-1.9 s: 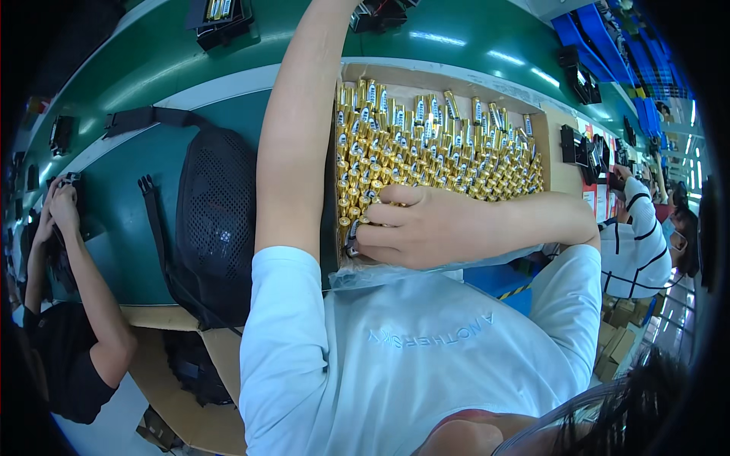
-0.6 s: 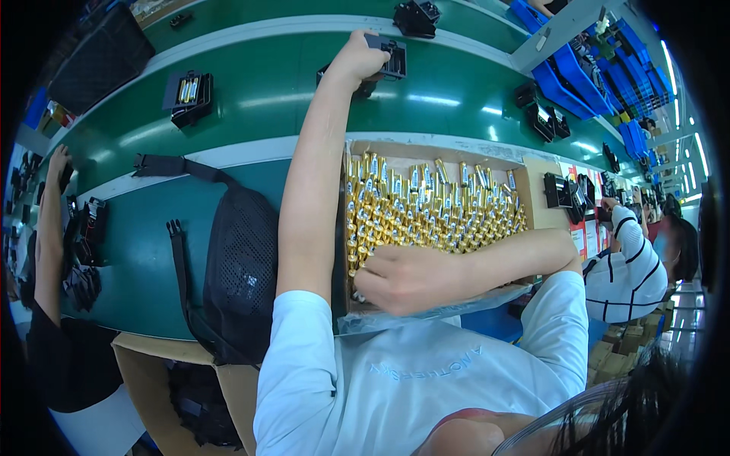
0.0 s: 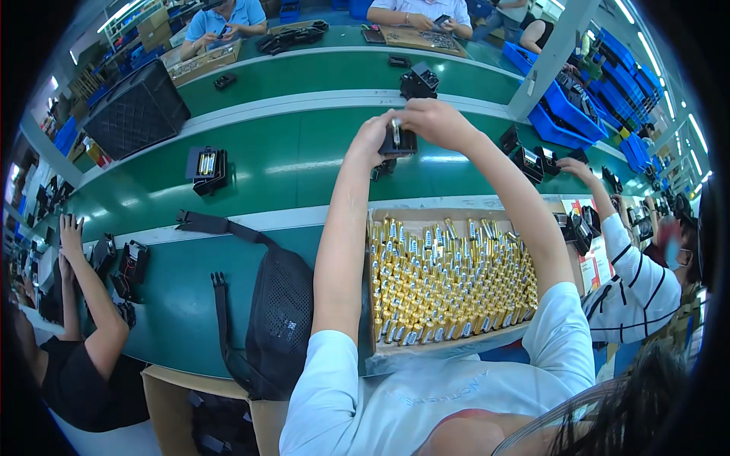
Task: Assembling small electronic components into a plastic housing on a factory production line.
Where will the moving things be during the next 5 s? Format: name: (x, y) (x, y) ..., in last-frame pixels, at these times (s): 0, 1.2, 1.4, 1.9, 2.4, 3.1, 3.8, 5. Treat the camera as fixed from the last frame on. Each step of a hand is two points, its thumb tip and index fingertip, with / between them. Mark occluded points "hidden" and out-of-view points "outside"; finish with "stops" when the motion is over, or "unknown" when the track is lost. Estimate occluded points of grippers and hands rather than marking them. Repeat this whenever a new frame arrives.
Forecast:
black plastic housing with battery lid: (395, 146) (394, 148) (414, 143) (399, 137) (374, 135) (190, 166) stops
black plastic housing with battery lid: (522, 157) (522, 157) (522, 157) (522, 157) (522, 157) (431, 153) (425, 159) (414, 152)
handful of gold batteries: (396, 131) (396, 138) (412, 138) (402, 135) (381, 132) hidden hidden (201, 163)
gold AA battery: hidden (473, 229) (488, 225) (443, 201) (388, 122) hidden hidden (205, 166)
left hand: (396, 118)/(398, 121) (377, 121)/(366, 108) (389, 120)/(377, 108) (389, 124)/(380, 116) (383, 114)/(367, 119) (362, 128)/(347, 109) (392, 155)/(383, 142) (398, 134)/(400, 128)
right hand: (411, 124)/(404, 118) (487, 234)/(489, 238) (489, 233)/(495, 239) (446, 204)/(451, 215) (391, 124)/(397, 131) (424, 139)/(424, 130) (489, 230)/(505, 232) (469, 231)/(481, 237)

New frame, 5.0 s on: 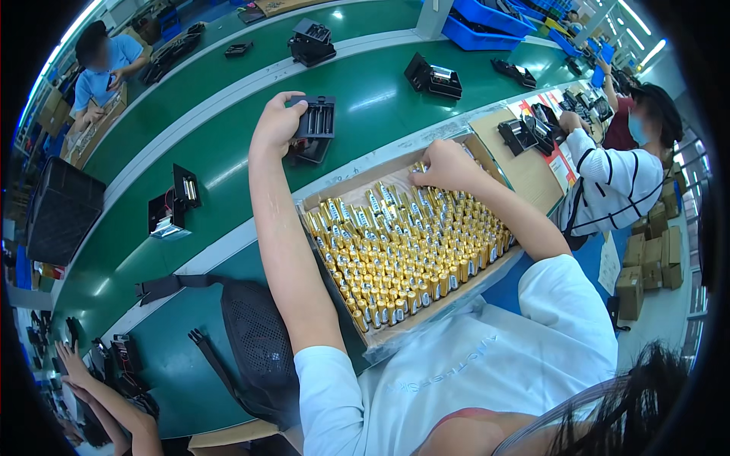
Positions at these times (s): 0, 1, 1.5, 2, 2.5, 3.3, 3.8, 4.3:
black plastic housing with battery lid: (313, 128) (290, 127) (272, 133) (256, 124) (224, 177) (125, 250) stops
black plastic housing with battery lid: (433, 78) (433, 78) (433, 78) (433, 78) (356, 110) (326, 119) (317, 121) (313, 127)
handful of gold batteries: (419, 169) (281, 120) (264, 103) (258, 107) (208, 149) (134, 242) stops
handful of gold batteries: hidden hidden hidden hidden hidden (444, 170) (437, 166) (357, 96)
left hand: (301, 106)/(301, 98) (285, 95)/(272, 98) (292, 98)/(262, 95) (287, 108)/(256, 95) (251, 133)/(235, 114) (298, 126)/(289, 95) (294, 111)/(279, 102) (294, 110)/(279, 101)
right hand: (417, 173)/(432, 174) (309, 111)/(308, 103) (299, 91)/(285, 76) (281, 96)/(299, 102) (314, 83)/(330, 90) (441, 175)/(460, 170) (431, 189)/(449, 185) (339, 110)/(359, 120)

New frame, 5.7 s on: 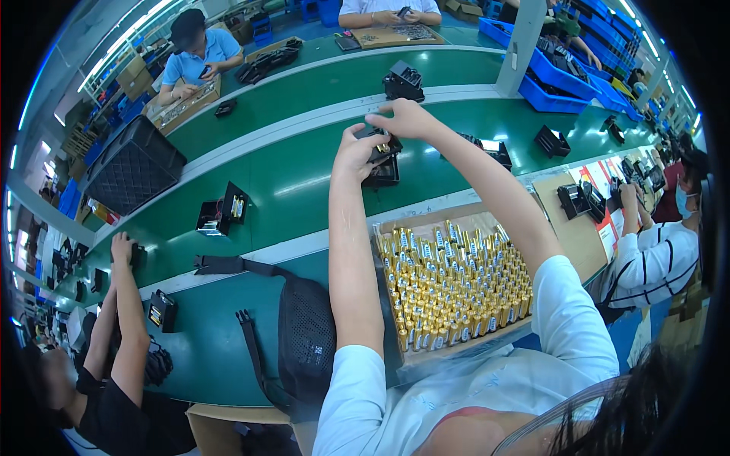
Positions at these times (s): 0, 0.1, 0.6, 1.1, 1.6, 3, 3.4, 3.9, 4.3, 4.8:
black plastic housing with battery lid: (382, 157) (374, 158) (368, 161) (257, 199) stops
black plastic housing with battery lid: (490, 152) (490, 152) (490, 152) (442, 165) (428, 162) (399, 161) (384, 162) (379, 157) (371, 158) (363, 157)
handful of gold batteries: (380, 139) (371, 137) (319, 160) (250, 197) stops
handful of gold batteries: hidden hidden hidden hidden (518, 214) (425, 145) (379, 145) (378, 140) (374, 150) (364, 149)
gold AA battery: hidden hidden hidden hidden hidden hidden hidden (460, 219) (437, 201) (364, 131)
left hand: (385, 140)/(364, 125) (379, 143)/(356, 127) (355, 151)/(338, 133) (410, 160)/(410, 138) (401, 141)/(392, 141) (387, 133)/(380, 124) (378, 131)/(366, 128) (380, 135)/(357, 125) (375, 136)/(357, 125) (351, 129)/(340, 120)
right hand: (373, 114)/(378, 112) (371, 126)/(383, 135) (394, 140)/(405, 131) (416, 160)/(413, 143) (514, 228)/(529, 230) (422, 146)/(439, 159) (389, 143)/(394, 143) (467, 215)/(466, 213) (452, 199)/(453, 197) (377, 117)/(382, 129)

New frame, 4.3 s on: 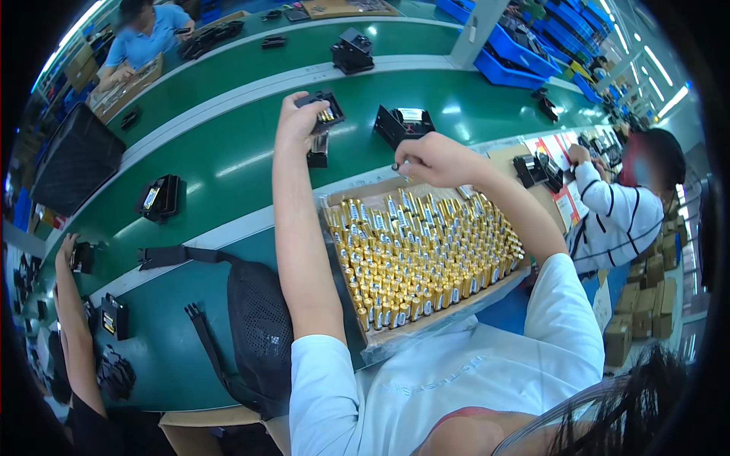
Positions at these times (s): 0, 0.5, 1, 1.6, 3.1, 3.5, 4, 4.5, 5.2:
black plastic housing with battery lid: (322, 123) (312, 122) (290, 135) (123, 212) stops
black plastic housing with battery lid: (405, 125) (405, 125) (405, 125) (340, 136) (359, 134) (354, 127) (349, 120) (350, 119) (338, 113)
handful of gold batteries: (325, 114) (314, 113) (296, 125) (170, 181) stops
gold AA battery: (399, 164) (316, 91) (244, 128) (178, 177) stops
handful of gold batteries: hidden hidden hidden hidden hidden (356, 115) (360, 116) (358, 111) (340, 96)
left hand: (324, 103)/(306, 92) (300, 97)/(288, 89) (283, 107)/(274, 97) (296, 131)/(302, 113) (353, 99)/(357, 97) (349, 95)/(354, 99) (343, 93)/(333, 94) (329, 85)/(338, 92) (345, 110)/(324, 91)
right hand: (407, 167)/(408, 165) (328, 83)/(333, 95) (294, 117)/(299, 104) (354, 174)/(349, 169) (371, 104)/(377, 105) (360, 98)/(367, 98) (349, 108)/(378, 121) (347, 105)/(378, 111) (349, 88)/(345, 84)

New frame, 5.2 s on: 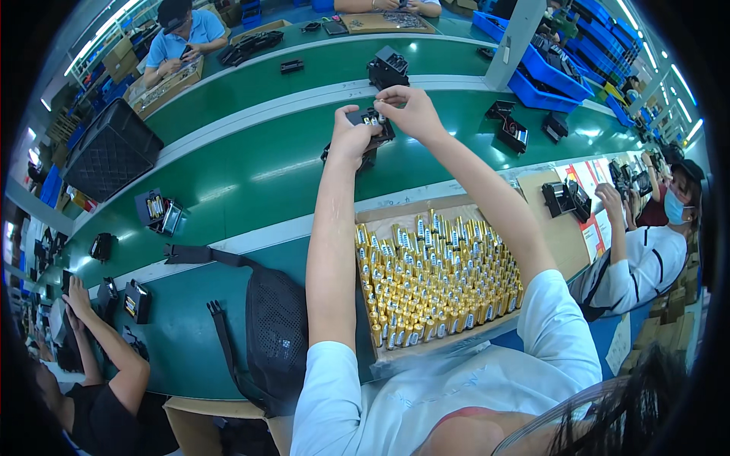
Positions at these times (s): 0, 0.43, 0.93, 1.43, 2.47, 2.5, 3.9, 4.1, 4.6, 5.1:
black plastic housing with battery lid: (370, 132) (378, 132) (351, 152) (125, 235) stops
black plastic housing with battery lid: (509, 128) (509, 128) (475, 130) (442, 134) (411, 138) (412, 137) (416, 165) (405, 158) (380, 147) (366, 148)
handful of gold batteries: (372, 116) (374, 133) (284, 156) (195, 189) stops
handful of gold batteries: hidden hidden hidden hidden (446, 223) (446, 222) (440, 229) (433, 198) (394, 133) (373, 137)
left hand: (377, 129)/(358, 109) (373, 128)/(357, 113) (326, 132)/(309, 122) (386, 140)/(396, 113) (386, 134)/(381, 131) (387, 134)/(381, 130) (397, 129)/(393, 121) (391, 124)/(385, 117) (373, 119)/(362, 117) (369, 124)/(355, 114)
right hand: (382, 107)/(378, 103) (376, 122)/(371, 119) (459, 102)/(462, 95) (424, 145)/(420, 140) (449, 230)/(458, 242) (449, 230)/(458, 243) (433, 239)/(449, 237) (425, 195)/(440, 200) (390, 140)/(397, 145) (391, 141)/(381, 132)

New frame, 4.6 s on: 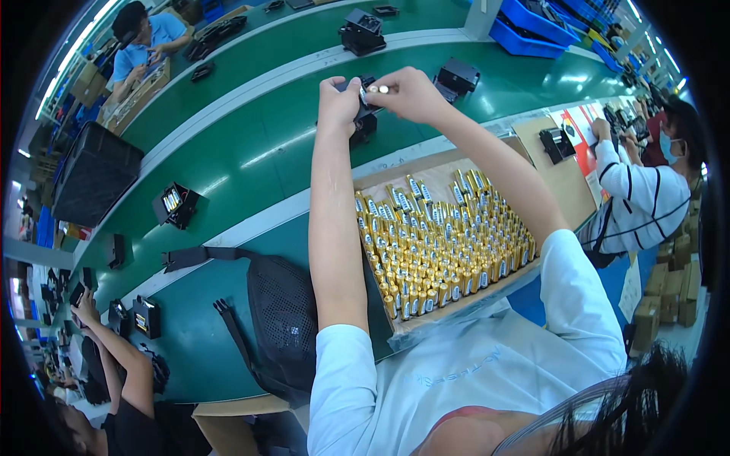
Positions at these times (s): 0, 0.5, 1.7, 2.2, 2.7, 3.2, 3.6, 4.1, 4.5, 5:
black plastic housing with battery lid: (363, 109) (347, 113) (317, 115) (315, 111) (286, 122) (217, 180) (240, 156) stops
black plastic housing with battery lid: (456, 79) (456, 79) (456, 79) (456, 79) (456, 79) (321, 126) (356, 99) (379, 112) (373, 112) (372, 111)
handful of gold batteries: (374, 91) (347, 99) (316, 106) (315, 96) (282, 110) (266, 130) (252, 149) stops
left hand: (352, 84)/(340, 84) (349, 90)/(333, 83) (338, 96)/(318, 83) (340, 102)/(316, 82) (311, 107)/(285, 89) (254, 126)/(239, 119) (330, 88)/(313, 82) (382, 100)/(371, 90) (380, 102)/(367, 92) (378, 102)/(362, 89)
right hand: (374, 102)/(382, 107) (375, 103)/(363, 95) (353, 90)/(349, 90) (336, 74)/(336, 75) (308, 93)/(305, 92) (330, 132)/(295, 110) (352, 87)/(346, 48) (437, 127)/(436, 96) (457, 199)/(480, 185) (446, 190)/(472, 179)

